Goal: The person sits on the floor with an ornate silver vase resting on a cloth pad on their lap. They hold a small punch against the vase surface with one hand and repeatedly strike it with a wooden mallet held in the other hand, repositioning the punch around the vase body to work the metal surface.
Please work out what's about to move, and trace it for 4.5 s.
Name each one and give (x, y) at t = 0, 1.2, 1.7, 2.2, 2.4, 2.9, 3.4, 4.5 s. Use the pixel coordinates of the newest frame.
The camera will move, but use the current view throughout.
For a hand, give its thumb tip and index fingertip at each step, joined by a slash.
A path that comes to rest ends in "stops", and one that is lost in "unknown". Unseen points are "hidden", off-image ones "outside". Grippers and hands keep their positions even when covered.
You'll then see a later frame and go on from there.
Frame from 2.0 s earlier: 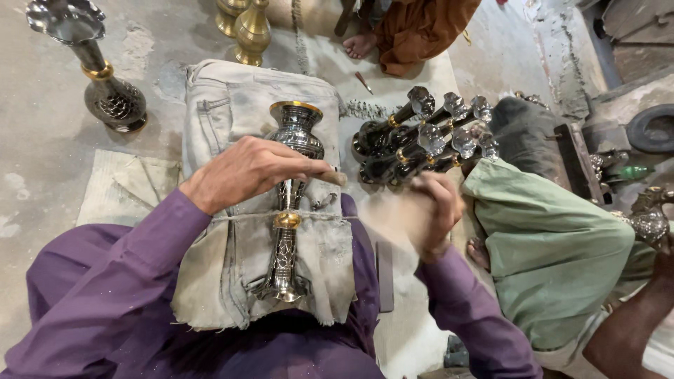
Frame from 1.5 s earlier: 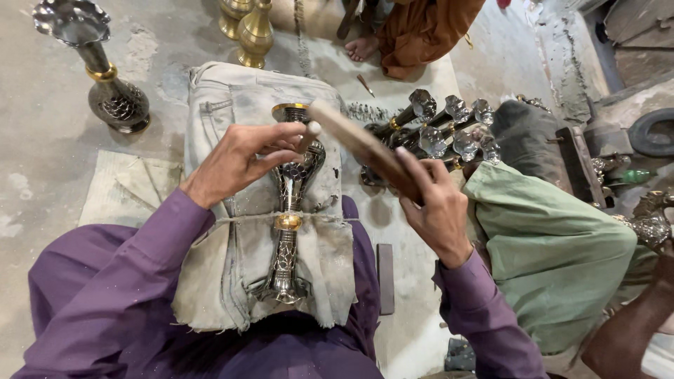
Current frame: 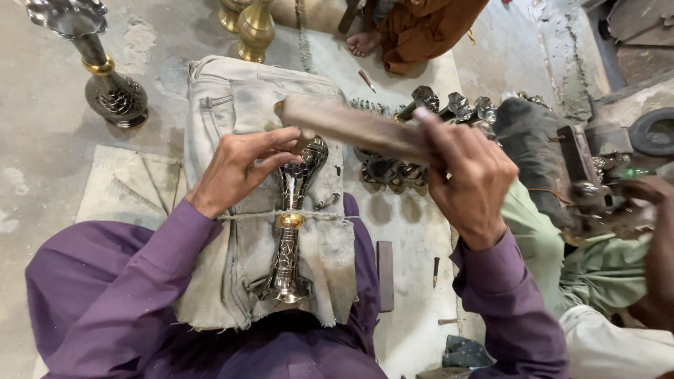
wooden stick mallet: (379, 135) (315, 100) (265, 113) (264, 92) (310, 96) (399, 180) (405, 154) (354, 115)
small wooden-handled punch: (301, 142) (251, 146) (248, 155) (270, 149) (284, 146) (320, 174) (279, 150) (278, 145)
left hand: (292, 159)/(298, 132) (271, 159)/(254, 146) (272, 163)/(249, 146) (285, 162)/(276, 141) (287, 167)/(286, 138) (297, 185)/(311, 169) (279, 166)/(284, 139) (276, 162)/(279, 134)
right hand: (432, 147)/(426, 112) (348, 86)/(303, 52) (286, 101)/(253, 67) (362, 114)/(328, 76) (386, 117)/(371, 85) (411, 186)/(418, 163) (422, 186)/(429, 154) (408, 129)/(397, 89)

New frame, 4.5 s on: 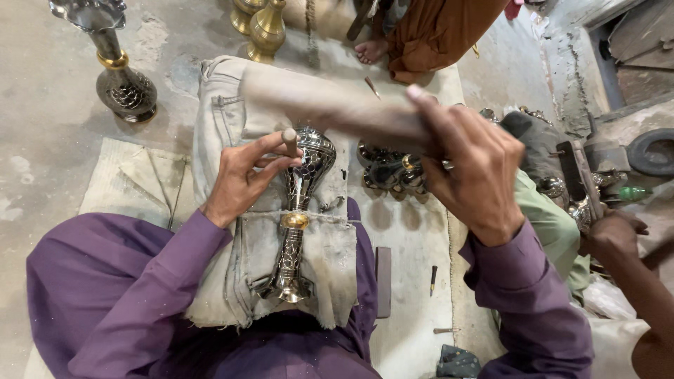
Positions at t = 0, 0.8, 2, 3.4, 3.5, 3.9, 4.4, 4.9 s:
wooden stick mallet: (369, 118) (345, 68) (298, 301) (461, 153) (419, 175) (410, 140) (414, 169) (424, 163)
small wooden-handled punch: (291, 144) (278, 145) (266, 225) (362, 162) (356, 169) (350, 160) (334, 168) (333, 170)
left hand: (287, 161)/(293, 134) (281, 164)/(277, 134) (287, 249)/(269, 223) (352, 180)/(362, 151) (350, 179)/(358, 154) (345, 175)/(350, 149) (340, 176)/(333, 158) (343, 179)/(334, 159)
right hand: (421, 134)/(413, 94) (404, 113)/(387, 58) (328, 316)/(332, 289) (460, 208)/(496, 172) (457, 209)/(469, 178) (442, 193)/(470, 154) (452, 194)/(466, 159) (468, 194)/(461, 153)

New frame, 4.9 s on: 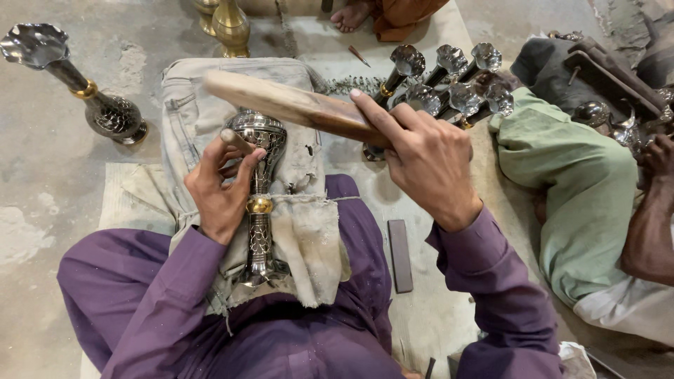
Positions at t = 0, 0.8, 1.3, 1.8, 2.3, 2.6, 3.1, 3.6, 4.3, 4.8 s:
wooden stick mallet: (326, 114) (297, 134) (349, 89) (340, 106) (352, 119) (390, 132) (391, 166) (370, 166) (331, 128) (311, 116)
small wooden-handled punch: (241, 144) (260, 137) (272, 132) (276, 136) (292, 135) (303, 137) (308, 156) (278, 131) (253, 141) (244, 132)
left hand: (259, 152)/(235, 132) (258, 155)/(245, 140) (269, 151)/(264, 121) (275, 151)/(270, 127) (286, 152)/(290, 123) (288, 152)/(301, 126) (288, 160)/(312, 144) (273, 152)/(279, 121) (251, 149)/(246, 123) (250, 148)/(235, 120)
right hand: (394, 138)/(359, 91) (378, 129)/(344, 103) (386, 152)/(395, 101) (388, 155)/(394, 107) (388, 159)/(389, 119) (376, 186)/(393, 149) (360, 208)/(375, 185) (364, 210)/(375, 181) (382, 139)/(360, 107) (354, 145)/(329, 91)

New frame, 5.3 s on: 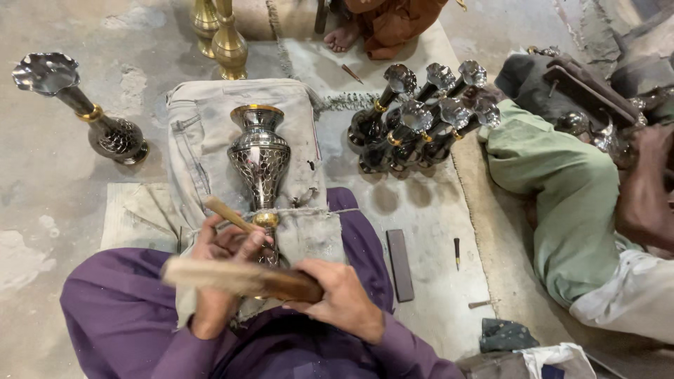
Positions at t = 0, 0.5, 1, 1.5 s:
wooden stick mallet: (256, 281) (225, 322) (400, 217) (374, 183)
small wooden-handled punch: (234, 218) (228, 221) (290, 149) (316, 178)
left hand: (254, 237)/(235, 215) (249, 235)/(226, 212) (284, 173)/(291, 141) (297, 180)/(320, 166)
right hand: (289, 306)/(294, 273) (299, 308)/(280, 284) (322, 243)/(335, 238) (344, 224)/(358, 218)

